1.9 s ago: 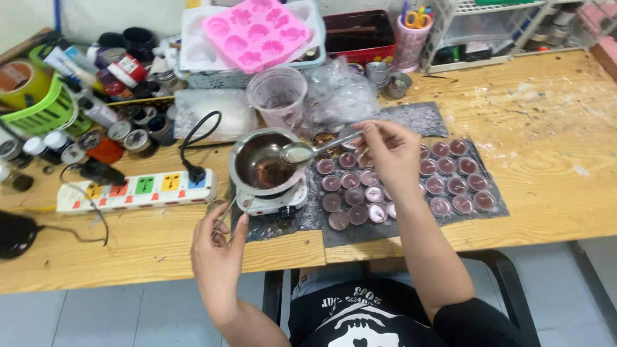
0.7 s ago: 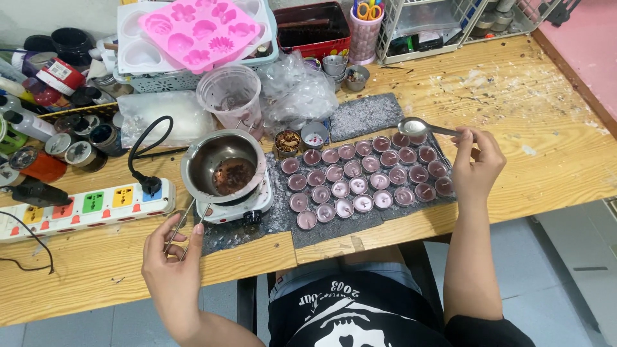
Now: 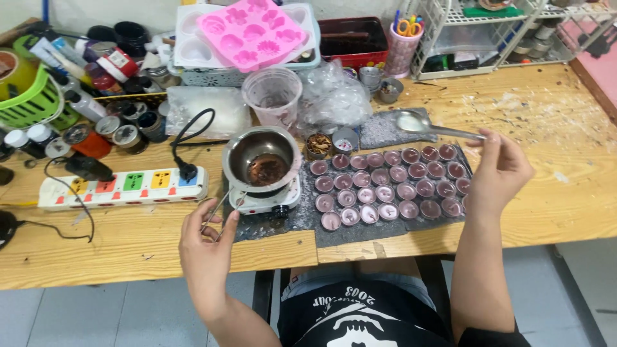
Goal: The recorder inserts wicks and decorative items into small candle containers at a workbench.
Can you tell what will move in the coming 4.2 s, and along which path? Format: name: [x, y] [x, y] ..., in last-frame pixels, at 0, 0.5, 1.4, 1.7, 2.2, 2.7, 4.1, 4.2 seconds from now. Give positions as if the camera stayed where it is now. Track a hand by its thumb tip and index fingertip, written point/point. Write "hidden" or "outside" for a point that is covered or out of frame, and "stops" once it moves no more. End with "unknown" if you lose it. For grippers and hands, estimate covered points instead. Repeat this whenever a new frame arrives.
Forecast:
metal spoon: [434, 128] [287, 156] [279, 158] stops
left hand: [236, 215]/[214, 199] [237, 216]/[219, 203] [321, 215]/[312, 204] [370, 202]/[362, 190] [370, 191]/[364, 183] [365, 189]/[361, 181] [359, 185]/[349, 168] [358, 185]/[350, 168]
right hand: [491, 135]/[483, 129] [298, 132]/[296, 127] [339, 143]/[337, 135] [323, 150]/[327, 129] [320, 160]/[326, 130] [335, 150]/[333, 136] [319, 159]/[328, 128] [317, 156]/[327, 124]

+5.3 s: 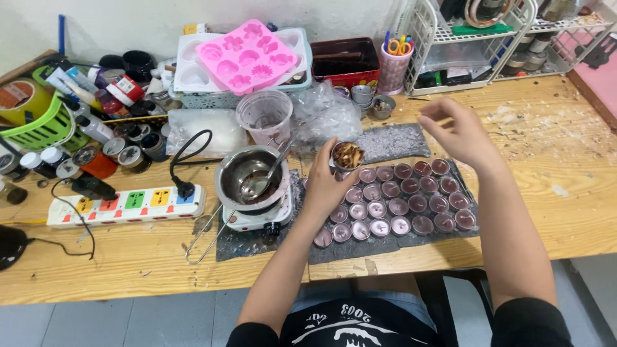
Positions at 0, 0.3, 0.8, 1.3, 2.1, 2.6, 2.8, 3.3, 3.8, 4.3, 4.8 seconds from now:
metal tweezers: [461, 175] [461, 175] [456, 166] [483, 109] [403, 116] [399, 123] [403, 123] [419, 125] [452, 121] [456, 136] [448, 140]
right hand: [421, 120]/[424, 112] [461, 158]/[468, 158] [455, 172]/[458, 173] [490, 130]/[482, 128] [414, 134]/[417, 135] [407, 142]/[417, 134] [410, 139]/[422, 133] [429, 132]/[441, 129] [460, 121]/[477, 126] [456, 140]/[472, 136] [447, 142]/[460, 139]

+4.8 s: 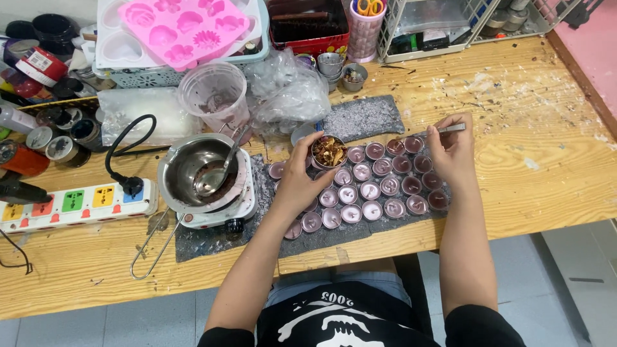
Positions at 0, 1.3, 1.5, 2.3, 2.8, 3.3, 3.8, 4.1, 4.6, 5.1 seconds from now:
small tin of dried petals: [327, 152] [332, 155] [332, 155] [332, 157] [332, 156] [335, 158] stops
metal tweezers: [433, 132] [452, 130] [453, 130] [455, 131] [456, 132] [461, 127] [393, 159] [390, 159] [386, 160] [394, 156]
left hand: [338, 172]/[320, 132] [339, 175]/[327, 137] [339, 175]/[326, 136] [338, 176]/[326, 137] [338, 176]/[326, 136] [342, 178]/[329, 138] [345, 180]/[341, 144] stops
right hand: [429, 128]/[444, 124] [450, 126]/[464, 124] [450, 127]/[464, 124] [451, 128]/[465, 125] [453, 128]/[468, 124] [456, 123]/[473, 123] [394, 159]/[411, 151] [390, 161]/[406, 153] [388, 157]/[402, 153] [399, 149]/[411, 148]

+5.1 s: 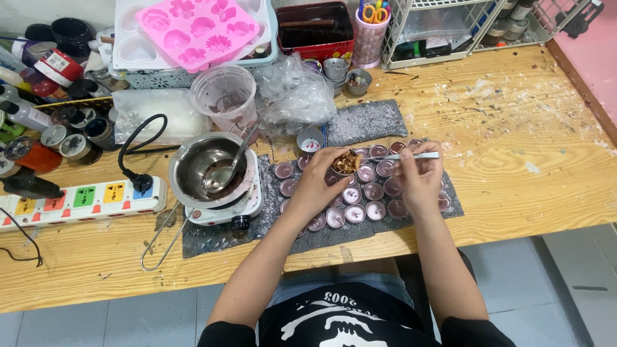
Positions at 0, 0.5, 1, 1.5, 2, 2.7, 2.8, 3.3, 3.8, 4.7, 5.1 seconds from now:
metal tweezers: [400, 157] [415, 143] [411, 145] [419, 148] [393, 169] [389, 170] [390, 170] [395, 166] [437, 153] [433, 160] [430, 161]
right hand: [404, 151]/[416, 150] [411, 140]/[423, 136] [407, 142]/[418, 138] [415, 143]/[430, 142] [391, 170]/[405, 163] [386, 171]/[400, 165] [388, 171]/[400, 164] [393, 165]/[408, 160] [436, 150]/[453, 146] [431, 158]/[443, 153] [427, 159]/[439, 154]

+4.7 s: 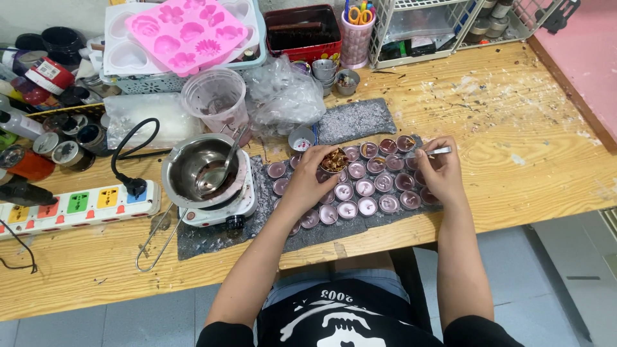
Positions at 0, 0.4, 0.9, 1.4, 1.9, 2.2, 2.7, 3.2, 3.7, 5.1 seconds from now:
metal tweezers: [420, 154] [417, 155] [415, 157] [406, 163] [383, 167] [387, 164] [447, 153] [423, 156] [425, 158] [384, 160]
right hand: [418, 153]/[429, 148] [415, 154]/[426, 149] [411, 157]/[423, 152] [404, 163]/[419, 158] [381, 168]/[393, 161] [387, 163]/[401, 157] [442, 150]/[460, 148] [419, 156]/[432, 152] [420, 158]/[432, 154] [380, 160]/[394, 155]

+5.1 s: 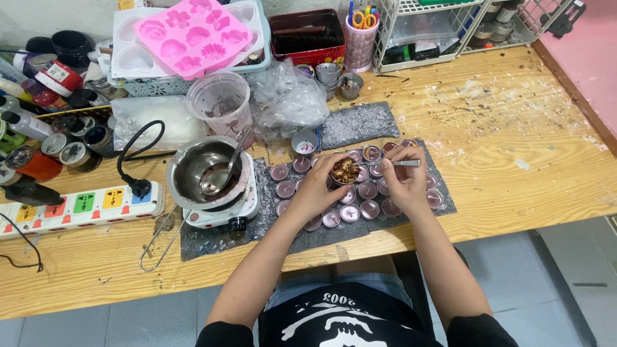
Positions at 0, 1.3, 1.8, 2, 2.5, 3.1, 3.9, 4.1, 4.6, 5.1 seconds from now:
metal tweezers: [388, 163] [470, 157] [458, 165] [459, 165] [462, 165] [471, 163] [392, 160] [389, 161] [408, 160] [398, 161]
right hand: [384, 163]/[397, 158] [472, 154]/[490, 154] [455, 163]/[470, 160] [454, 163]/[469, 160] [458, 162]/[473, 160] [466, 161]/[483, 160] [391, 159]/[404, 151] [387, 161]/[400, 153] [408, 158]/[424, 155] [399, 158]/[413, 156]

